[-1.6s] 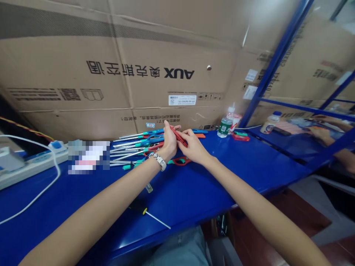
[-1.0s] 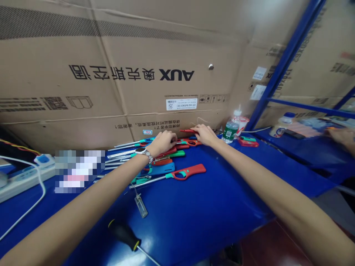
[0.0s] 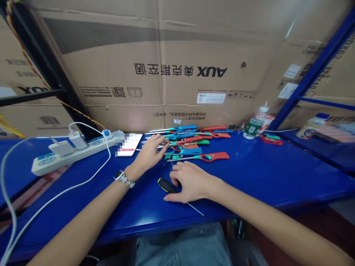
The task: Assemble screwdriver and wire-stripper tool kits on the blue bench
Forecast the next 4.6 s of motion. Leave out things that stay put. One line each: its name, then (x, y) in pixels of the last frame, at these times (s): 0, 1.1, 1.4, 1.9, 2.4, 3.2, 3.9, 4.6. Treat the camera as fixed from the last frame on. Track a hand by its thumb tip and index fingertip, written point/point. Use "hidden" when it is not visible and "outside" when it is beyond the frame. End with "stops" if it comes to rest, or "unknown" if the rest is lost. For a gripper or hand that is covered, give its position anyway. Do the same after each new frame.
red utility lighter with long metal nozzle: (207, 157) (207, 157) (207, 157) (207, 157) (206, 158) (172, 168) (163, 173) (159, 175)
black and yellow screwdriver: (169, 188) (184, 152) (179, 160) (184, 150) (205, 142) (185, 151) (177, 154) (198, 140)
small clear fuel canister: (179, 174) (179, 174) (181, 168) hidden hidden hidden hidden (184, 157)
left hand: (169, 145)/(169, 147) (170, 160)/(169, 161) (170, 154)/(169, 155) (170, 154)/(170, 153) (197, 161)/(195, 156) (165, 172)/(161, 174) (172, 180)/(170, 168) (186, 173)/(180, 171)
right hand: (166, 199)/(179, 187) (185, 158)/(183, 153) (181, 168)/(185, 165) (187, 155)/(186, 149) (202, 147)/(201, 148) (182, 156)/(182, 155) (180, 158)/(181, 159) (185, 141)/(188, 145)

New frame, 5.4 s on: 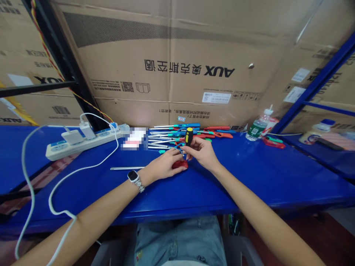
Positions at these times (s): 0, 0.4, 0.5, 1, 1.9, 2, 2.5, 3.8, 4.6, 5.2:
left hand: (186, 167)/(186, 163) (187, 164)/(185, 162) (187, 163)/(185, 161) (186, 156)/(183, 150) (192, 129)/(197, 127) (195, 131)/(195, 129) (193, 129)/(196, 126) (197, 129)/(199, 127) (199, 131)/(191, 130) (193, 129)/(195, 128)
right hand: (181, 148)/(191, 150) (183, 144)/(185, 145) stops

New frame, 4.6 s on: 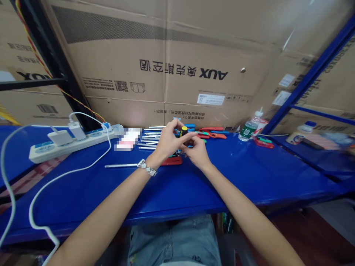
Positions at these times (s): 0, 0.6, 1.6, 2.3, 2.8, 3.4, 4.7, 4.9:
black and yellow screwdriver: (183, 136) (184, 135) (183, 136) (185, 137) (183, 136) (184, 136) (195, 135) (196, 145)
left hand: (194, 132)/(187, 131) (188, 130)/(190, 129) (188, 132)/(189, 130) (190, 132)/(185, 127) (190, 135)/(182, 128) (188, 132)/(188, 129) (178, 156)/(179, 157) (179, 155)/(180, 158)
right hand: (177, 143)/(182, 144) (177, 143)/(181, 146) (176, 145)/(179, 146) (176, 143)/(182, 142) (176, 143)/(181, 142) (178, 143)/(179, 144) (188, 137)/(190, 144) (193, 145)/(199, 155)

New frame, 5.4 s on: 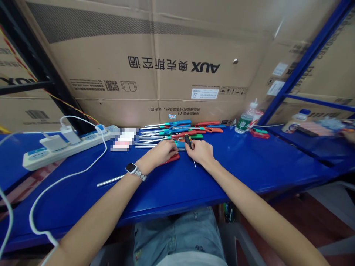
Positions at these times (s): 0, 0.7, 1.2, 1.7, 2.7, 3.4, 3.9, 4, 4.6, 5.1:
red utility lighter with long metal nozzle: (155, 166) (154, 164) (154, 165) (154, 165) (154, 165) (155, 166) (153, 159) (153, 158) (164, 156) (165, 156)
black and yellow screwdriver: (189, 143) (184, 143) (187, 142) (182, 144) (190, 143) (187, 143) (182, 140) stops
left hand: (176, 151)/(177, 155) (176, 149)/(177, 153) (177, 151)/(177, 155) (177, 151)/(178, 155) (175, 151)/(176, 155) (176, 152)/(176, 155) (175, 143)/(176, 145) (176, 140)/(177, 143) (163, 137)/(162, 141) (158, 149)/(161, 152)
right hand: (187, 144)/(191, 150) (182, 141)/(189, 145) (184, 138)/(190, 143) (182, 139)/(189, 143) (186, 144)/(191, 147) (186, 145)/(192, 145) (175, 146)/(177, 144) (173, 145)/(173, 142) (176, 130)/(173, 133) (177, 132)/(176, 136)

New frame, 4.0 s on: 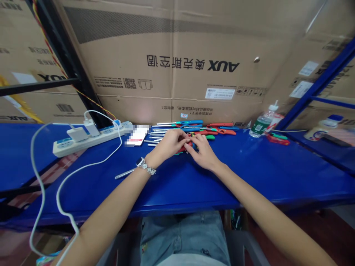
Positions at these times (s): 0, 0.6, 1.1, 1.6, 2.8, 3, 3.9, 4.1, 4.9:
red utility lighter with long metal nozzle: (165, 156) (177, 154) (178, 155) (185, 145) (188, 159) (190, 159) stops
small green nozzle collar: hidden (171, 166) (171, 164) (176, 149) (182, 145) (182, 145) (184, 145) (185, 145) (172, 128)
left hand: (188, 140)/(188, 142) (175, 136)/(174, 139) (169, 147)/(172, 150) (173, 140)/(176, 140) (179, 125)/(179, 137) (180, 126)/(179, 138) (183, 127)/(182, 139) (182, 127)/(182, 138) (174, 123)/(174, 127)
right hand: (185, 145)/(184, 141) (189, 129)/(185, 132) (189, 132)/(187, 135) (202, 125)/(199, 132) (177, 143)/(177, 151) (178, 142)/(179, 150) (179, 136)/(180, 150) (183, 135)/(179, 148) (181, 141)/(180, 148)

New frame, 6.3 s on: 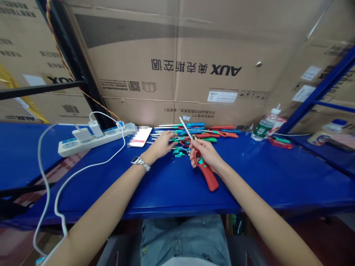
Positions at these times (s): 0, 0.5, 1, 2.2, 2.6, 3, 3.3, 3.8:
red utility lighter with long metal nozzle: (200, 160) (195, 156) (196, 148) (192, 148) (187, 146) (186, 133) stops
left hand: (177, 142)/(179, 138) (192, 136)/(192, 138) (196, 146)/(192, 136) (193, 143)/(190, 133) (186, 136)/(183, 132) (182, 130)/(179, 129) (178, 132)/(175, 133) (177, 128)/(176, 128)
right hand: (189, 140)/(191, 147) (184, 143)/(186, 145) (187, 147)/(186, 141) (187, 145)/(188, 136) (185, 146)/(187, 138) (187, 135)/(182, 129) (186, 134)/(179, 133) (184, 122)/(184, 128)

